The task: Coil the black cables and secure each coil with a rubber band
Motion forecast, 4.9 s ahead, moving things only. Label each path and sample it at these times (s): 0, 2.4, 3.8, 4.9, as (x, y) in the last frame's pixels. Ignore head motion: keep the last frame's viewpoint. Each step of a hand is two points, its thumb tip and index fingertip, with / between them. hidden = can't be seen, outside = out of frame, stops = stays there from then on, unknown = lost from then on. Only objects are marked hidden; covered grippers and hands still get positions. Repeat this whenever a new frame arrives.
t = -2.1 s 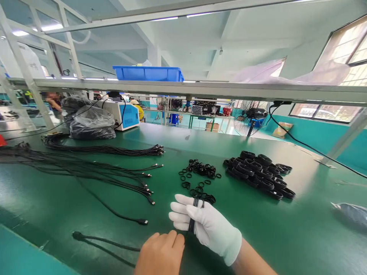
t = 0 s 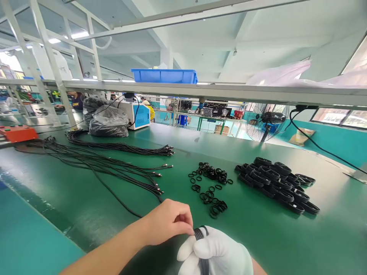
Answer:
black cable: (201, 246) (199, 237) (191, 236) (237, 204)
left hand: (193, 231)/(190, 233) (190, 228)/(201, 232) (182, 229)/(192, 228) (203, 217)/(205, 216)

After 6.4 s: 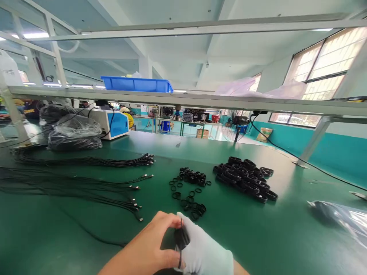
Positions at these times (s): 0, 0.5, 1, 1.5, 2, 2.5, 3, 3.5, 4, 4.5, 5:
black cable: (182, 237) (178, 227) (192, 236) (192, 235) (187, 244) (178, 225) (178, 230) (174, 234) (177, 231) (174, 234) (173, 236)
black rubber band: (181, 243) (171, 231) (181, 244) (184, 234) hidden hidden hidden hidden (176, 228) hidden hidden
left hand: (176, 259)/(183, 229) (172, 232)/(172, 240) (172, 265)/outside (181, 235)/(181, 235) (178, 230)/(189, 215) (176, 205)/(177, 212) (172, 221)/(173, 230) (166, 226)/(176, 224) (168, 216)/(173, 209) (172, 228)/(177, 217) (177, 232)/(178, 226)
right hand: (172, 268)/(170, 218) (172, 249)/(170, 223) outside/(177, 237) (192, 263)/(182, 230) (192, 255)/(166, 238) (171, 239)/(174, 217) (174, 244)/(171, 227) (170, 257)/(164, 229) (183, 223)/(170, 227) (166, 263)/(165, 235) (171, 245)/(162, 241)

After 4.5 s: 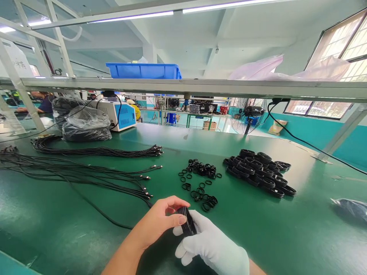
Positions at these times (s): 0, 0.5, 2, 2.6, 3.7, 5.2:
black cable: (187, 222) (187, 224) (193, 216) (183, 223) (191, 220) (192, 224)
left hand: (185, 217)/(189, 206) (191, 221)/(191, 215) (183, 220)/(188, 224) (186, 211)/(187, 209) (183, 228)/(179, 237) (182, 211)/(186, 212)
right hand: (180, 250)/(177, 222) (186, 233)/(175, 228) (187, 244)/(188, 219) (182, 244)/(175, 218) (190, 242)/(185, 213) (197, 223)/(183, 223)

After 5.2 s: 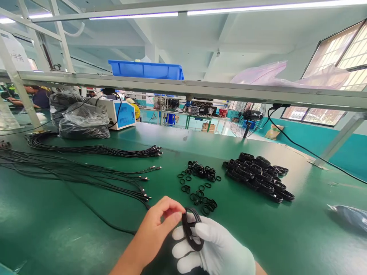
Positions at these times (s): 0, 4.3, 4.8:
left hand: (182, 215)/(186, 215) (141, 171)/(139, 166) (143, 167)/(143, 163)

